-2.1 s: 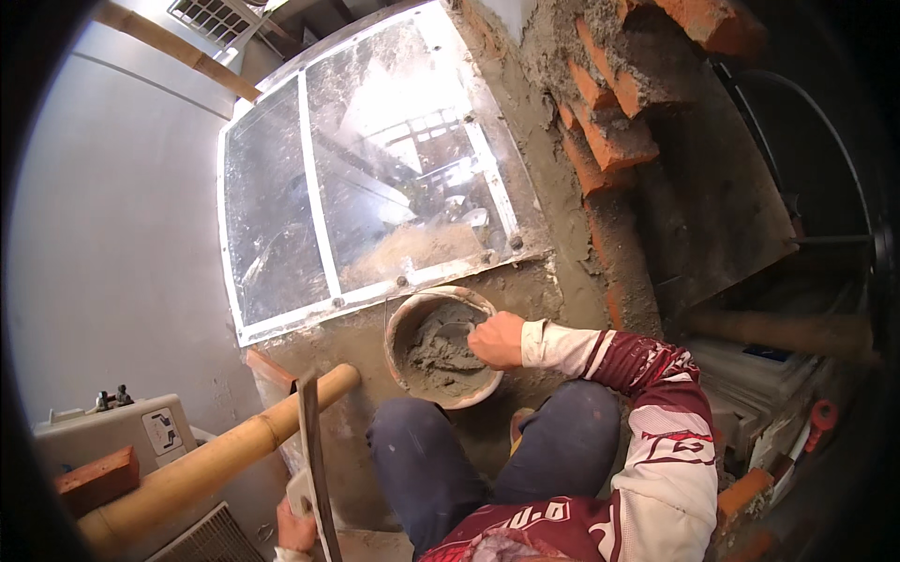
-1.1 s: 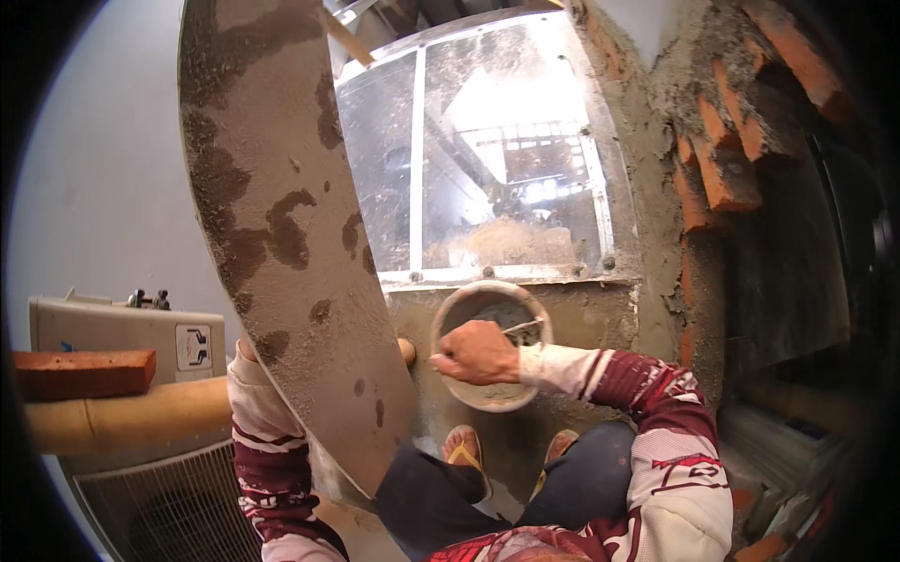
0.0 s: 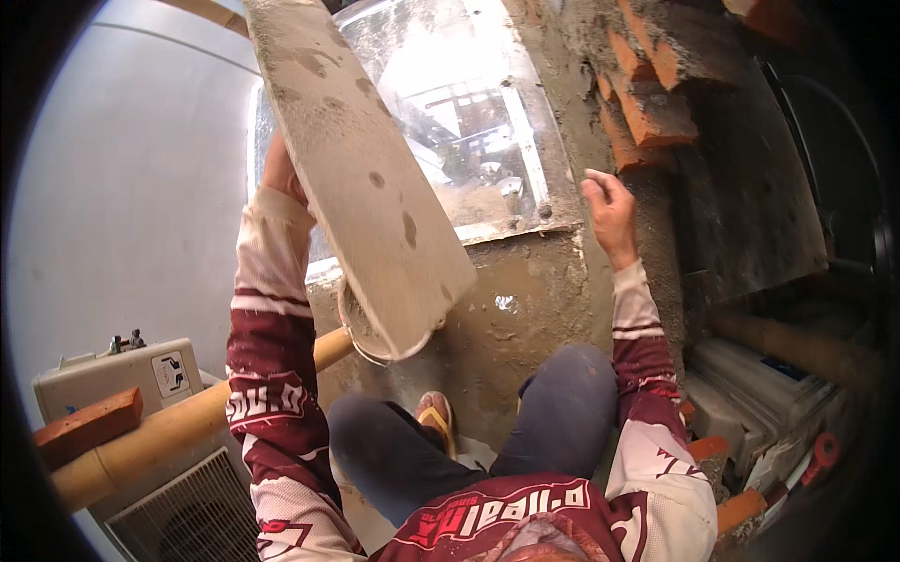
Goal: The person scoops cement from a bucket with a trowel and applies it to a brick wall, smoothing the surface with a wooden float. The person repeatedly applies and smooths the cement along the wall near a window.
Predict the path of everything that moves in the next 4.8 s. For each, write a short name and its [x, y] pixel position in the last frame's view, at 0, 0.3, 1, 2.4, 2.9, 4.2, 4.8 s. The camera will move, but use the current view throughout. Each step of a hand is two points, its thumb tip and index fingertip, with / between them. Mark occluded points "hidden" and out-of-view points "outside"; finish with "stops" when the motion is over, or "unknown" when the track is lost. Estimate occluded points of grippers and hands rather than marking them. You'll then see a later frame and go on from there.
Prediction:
wooden plastering float: [359, 162] [454, 137] [568, 137] [570, 119] [597, 174] [728, 178] [759, 294]
left hand: [317, 96]/[344, 98] [427, 101]/[443, 116] [547, 117]/[556, 134] [547, 89]/[554, 115] [578, 145]/[576, 165] [615, 265]/[614, 231] [560, 64]/[556, 60]
right hand: [584, 184]/[583, 176] [634, 233]/[631, 223] [599, 354]/[608, 337] [611, 356]/[616, 340] [594, 344]/[601, 325] [609, 282]/[624, 264] [673, 330]/[708, 320]

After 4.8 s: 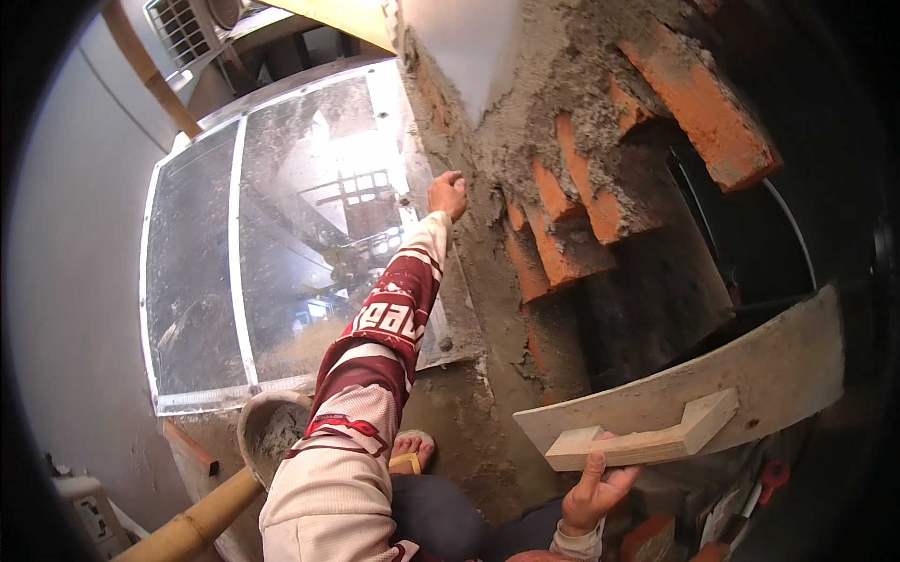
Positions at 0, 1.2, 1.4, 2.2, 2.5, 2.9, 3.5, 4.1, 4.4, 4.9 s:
wooden plastering float: [682, 400] [693, 407] [685, 392] [448, 335] [470, 345] [483, 340] [491, 354] [470, 291] [486, 330] [490, 338]
left hand: [463, 180]/[459, 174] [541, 418]/[560, 411] [536, 469]/[546, 444] [431, 292]/[448, 305] [456, 291]/[463, 308] [463, 295]/[470, 315] [467, 290]/[482, 308] [450, 245]/[457, 265] [469, 286]/[476, 306] [466, 296]/[475, 315]
right hand: [600, 455]/[631, 433] [575, 470]/[601, 451] [543, 476]/[566, 458] [478, 490]/[491, 460] [487, 499]/[503, 467] [493, 503]/[508, 474] [494, 506]/[508, 472] [505, 508]/[517, 476] [500, 517]/[513, 484] [500, 529]/[515, 496]

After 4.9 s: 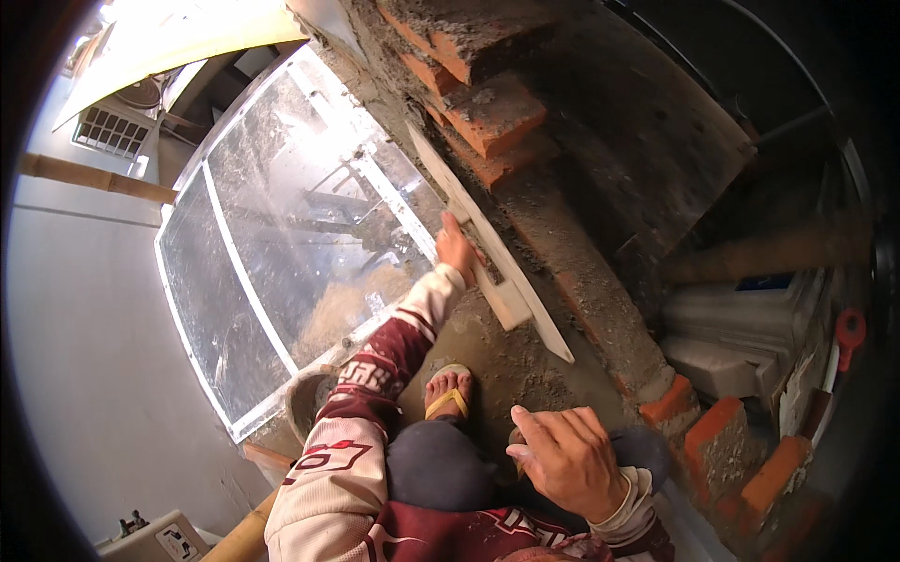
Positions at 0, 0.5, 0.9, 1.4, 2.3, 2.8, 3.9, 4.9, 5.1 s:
wooden plastering float: [488, 246] [494, 238] [539, 307] [500, 247] [559, 334] [562, 382] [563, 328] [582, 343] [590, 368]
left hand: [445, 213]/[466, 229] [448, 204]/[468, 220] [507, 283]/[522, 302] [457, 217]/[476, 234] [540, 322]/[543, 336] [526, 405]/[515, 400] outside/[297, 521] outside/[291, 520] outside/[289, 520]
right hand: [518, 452]/[521, 409] [524, 452]/[528, 410] [515, 448]/[515, 406] [498, 480]/[500, 437] [544, 390]/[561, 358] [537, 402]/[551, 392] [535, 350]/[548, 341] [554, 361]/[569, 355] [565, 390]/[579, 383]

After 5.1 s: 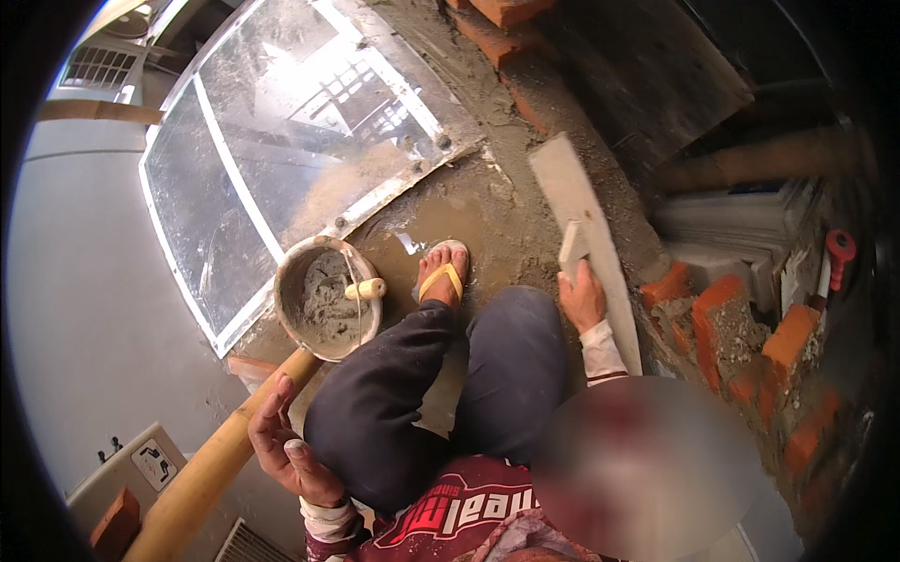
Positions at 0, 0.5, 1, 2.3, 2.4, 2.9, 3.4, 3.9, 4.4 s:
wooden plastering float: [586, 253] [595, 267] [567, 234] [605, 280] [601, 293] [599, 289] [618, 323] [576, 235] [602, 304]
left hand: [293, 444]/[275, 392] [293, 444]/[279, 390] [306, 445]/[290, 384] [286, 441]/[275, 386] [284, 438]/[272, 385] [285, 439]/[275, 384] [278, 435]/[270, 383] [290, 440]/[281, 384] [274, 435]/[265, 382]
right hand: [562, 274]/[576, 269] [570, 285]/[584, 279] [540, 254]/[554, 247] [578, 298]/[591, 293] [576, 312]/[590, 307] [575, 311]/[590, 299] [593, 339]/[606, 330] [548, 253]/[562, 243] [581, 330]/[595, 322]

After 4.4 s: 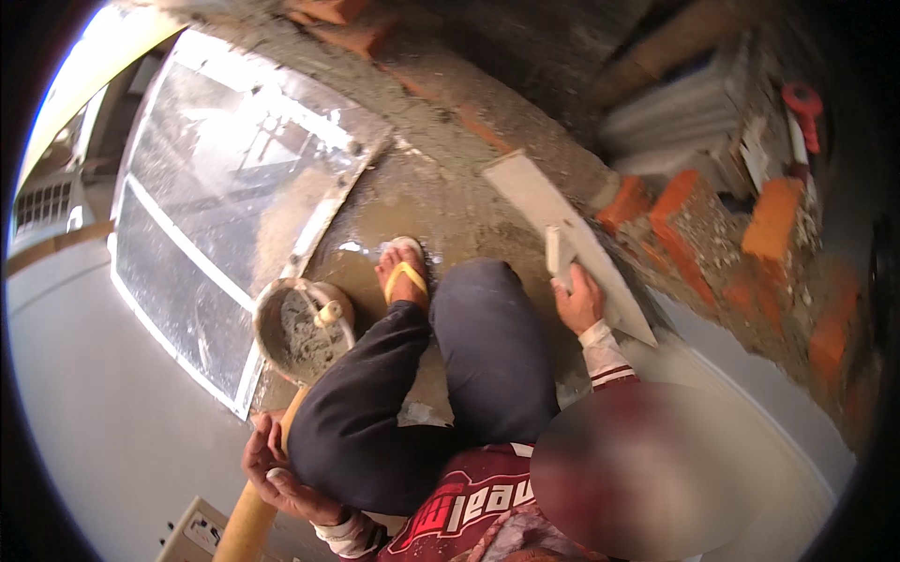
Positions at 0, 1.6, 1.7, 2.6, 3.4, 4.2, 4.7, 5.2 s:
wooden plastering float: [570, 246] [343, 194] [341, 193] [543, 278] [561, 274] [509, 229] [480, 217] [564, 279]
left hand: [268, 474]/[254, 431] [285, 258]/[279, 231] [285, 254]/[279, 228] [530, 300]/[535, 285] [559, 297]/[563, 281] [500, 251]/[508, 229] [463, 241]/[474, 213] [559, 304]/[565, 290]
right hand: [556, 280]/[568, 267] [327, 305]/[331, 288] [337, 314]/[341, 294] [456, 325]/[471, 303] [496, 319]/[515, 298] [478, 309]/[486, 287] [478, 320]/[492, 296] [506, 328]/[519, 301]

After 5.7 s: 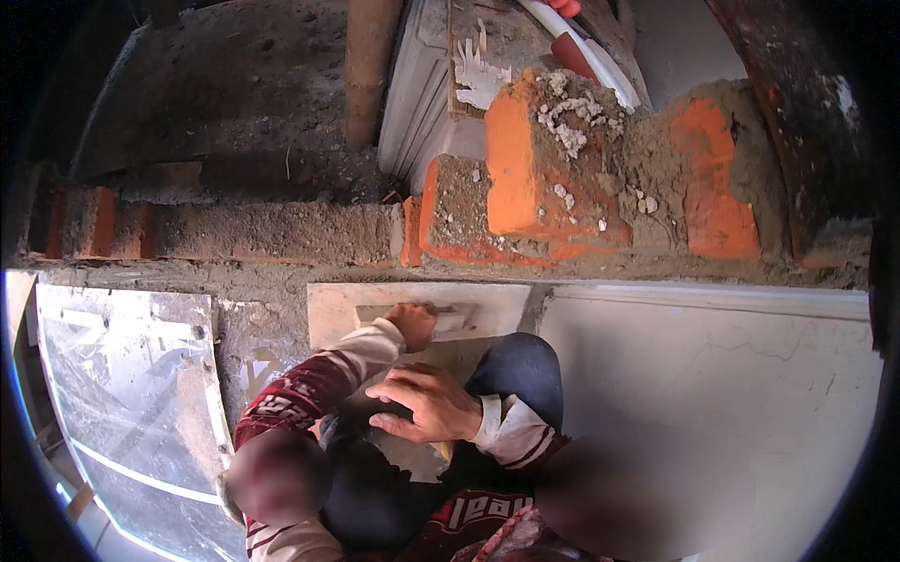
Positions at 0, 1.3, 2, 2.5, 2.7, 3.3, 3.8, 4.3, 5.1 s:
wooden plastering float: [418, 313] [293, 340] [340, 316] [262, 332] [288, 343] [221, 338] [210, 446] [187, 442] [207, 347]
left hand: [425, 333]/[424, 315] [290, 381]/[279, 351] [343, 347]/[338, 325] [255, 376]/[243, 344] [293, 378]/[280, 351] [219, 366]/[211, 342] [180, 449]/[180, 463] [130, 407]/[152, 426] [200, 342]/[216, 333]
right hand: [378, 422]/[375, 392] [363, 464]/[353, 437] [372, 455]/[363, 426] [371, 454]/[360, 422] [368, 450]/[356, 419] [367, 449]/[357, 419] [353, 470]/[336, 442] [288, 504]/[277, 487] [232, 368]/[209, 326]

